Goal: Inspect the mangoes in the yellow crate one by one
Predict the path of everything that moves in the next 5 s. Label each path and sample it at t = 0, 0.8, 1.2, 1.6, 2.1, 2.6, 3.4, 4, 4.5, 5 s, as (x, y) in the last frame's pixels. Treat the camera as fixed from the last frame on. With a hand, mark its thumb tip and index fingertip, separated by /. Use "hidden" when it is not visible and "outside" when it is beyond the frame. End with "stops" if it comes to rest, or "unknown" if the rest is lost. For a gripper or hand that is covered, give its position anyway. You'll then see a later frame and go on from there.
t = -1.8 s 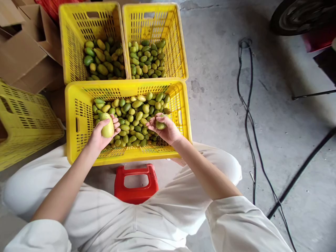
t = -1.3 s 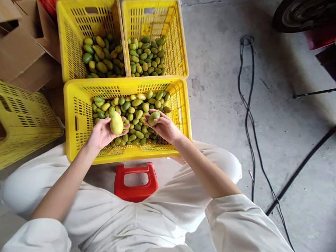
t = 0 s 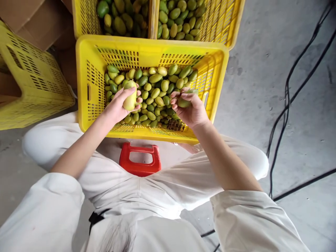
large yellow-green mango: (130, 96) (134, 93) (139, 91) (128, 90) (130, 86) (129, 91) (134, 89) (130, 88) (127, 88) (120, 87)
small dark green mango: (185, 100) (181, 101) (178, 99) (181, 101) (179, 96) (182, 99) (183, 97) (184, 91) (186, 92) (189, 97)
left hand: (136, 84)/(137, 85) (141, 93)/(139, 87) (138, 88)/(141, 87) (137, 89)/(134, 87) (121, 74)/(129, 72) (132, 81)/(132, 79) (132, 74)/(137, 80) unknown
right hand: (179, 88)/(180, 92) (176, 90)/(179, 101) (176, 91)/(171, 93) (173, 94)/(178, 98) (182, 89)/(175, 87) (179, 87)/(177, 94) (185, 81)/(177, 94) (187, 81)/(183, 86) (193, 82)/(179, 88) (198, 76)/(181, 92)

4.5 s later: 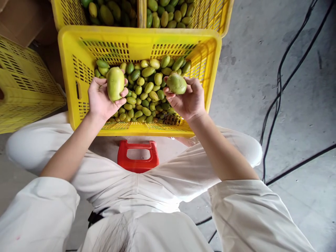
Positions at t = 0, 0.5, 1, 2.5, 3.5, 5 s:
large yellow-green mango: (116, 83) (108, 83) (128, 91) (109, 92) (118, 87) (102, 91)
small dark green mango: (177, 84) (181, 89) (173, 90) (177, 92) (170, 96) (176, 87)
left hand: (107, 70)/(118, 66) (102, 61)/(114, 67) (124, 81)/(131, 82) (110, 64)/(119, 72) (115, 69)/(123, 79) (99, 69)/(106, 79)
right hand: (184, 73)/(170, 81) (189, 66)/(173, 85) (169, 78)/(167, 84) (178, 70)/(171, 84) (164, 79)/(166, 89) (177, 75)/(172, 74)

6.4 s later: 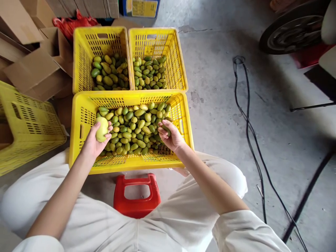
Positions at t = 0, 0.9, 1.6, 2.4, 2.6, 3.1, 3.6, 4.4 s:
large yellow-green mango: (101, 130) (106, 128) (108, 128) (111, 125) (112, 126) (105, 128) stops
small dark green mango: (165, 130) (160, 124) (158, 129) (160, 128) (158, 127) (161, 126) (162, 131) (161, 134)
left hand: (103, 116)/(104, 121) (97, 113)/(103, 119) (107, 114)/(111, 120) (113, 119)/(112, 119) (107, 118)/(114, 119) (103, 116)/(108, 118) (107, 115)/(112, 123) (109, 116)/(108, 123)
right hand: (161, 120)/(165, 124) (164, 119)/(162, 118) (157, 119)/(154, 122) (160, 116)/(155, 123) (158, 119)/(157, 121) (162, 119)/(159, 119) (157, 122)/(160, 124) (155, 124)/(158, 126)

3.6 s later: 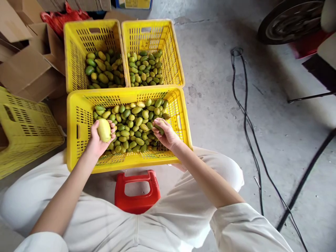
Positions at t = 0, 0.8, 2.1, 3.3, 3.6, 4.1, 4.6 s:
left hand: (102, 115)/(108, 122) (104, 115)/(103, 123) (104, 119)/(106, 123) (105, 122)/(104, 124) (104, 118)/(106, 122) (104, 126)/(109, 120) (103, 118)/(114, 120)
right hand: (153, 119)/(157, 121) (151, 121)/(155, 123) (148, 125)/(155, 123) unknown

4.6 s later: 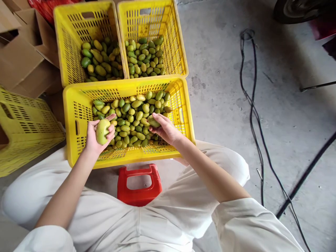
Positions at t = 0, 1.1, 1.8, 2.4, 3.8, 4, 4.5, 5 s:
large yellow-green mango: (103, 132) (108, 125) (107, 128) (108, 127) (106, 132) (107, 129) (106, 129) (101, 131)
left hand: (100, 113)/(112, 115) (107, 114)/(112, 116) (109, 117)/(111, 120) (104, 116)/(112, 117) (114, 122)/(110, 121) (108, 117)/(108, 119) (113, 123)/(106, 120) (102, 113)/(105, 122)
right hand: (149, 111)/(151, 118) (156, 104)/(153, 115) (154, 105)/(150, 119) (148, 116)/(152, 119) (152, 113)/(147, 116) (150, 114)/(152, 119) (150, 119)/(154, 116) (149, 120)/(155, 113)

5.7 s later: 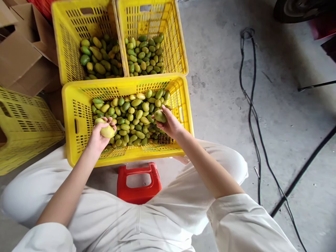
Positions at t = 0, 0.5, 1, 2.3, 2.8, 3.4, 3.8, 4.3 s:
large yellow-green mango: (106, 130) (116, 125) (107, 125) (113, 127) (107, 129) (105, 129) (105, 131) (114, 126)
left hand: (110, 124)/(103, 120) (111, 118)/(114, 118) (116, 121)/(113, 121) (117, 123)/(113, 120) (105, 109)/(108, 123) (108, 115)/(106, 122) (107, 112)/(105, 123) (113, 116)/(117, 117)
right hand: (158, 104)/(158, 113) (158, 106)/(163, 109) (158, 105)/(157, 109) (155, 104)/(156, 112) (156, 109)/(159, 112) (155, 107)/(153, 110) (152, 107)/(153, 115) (156, 110)/(159, 107)

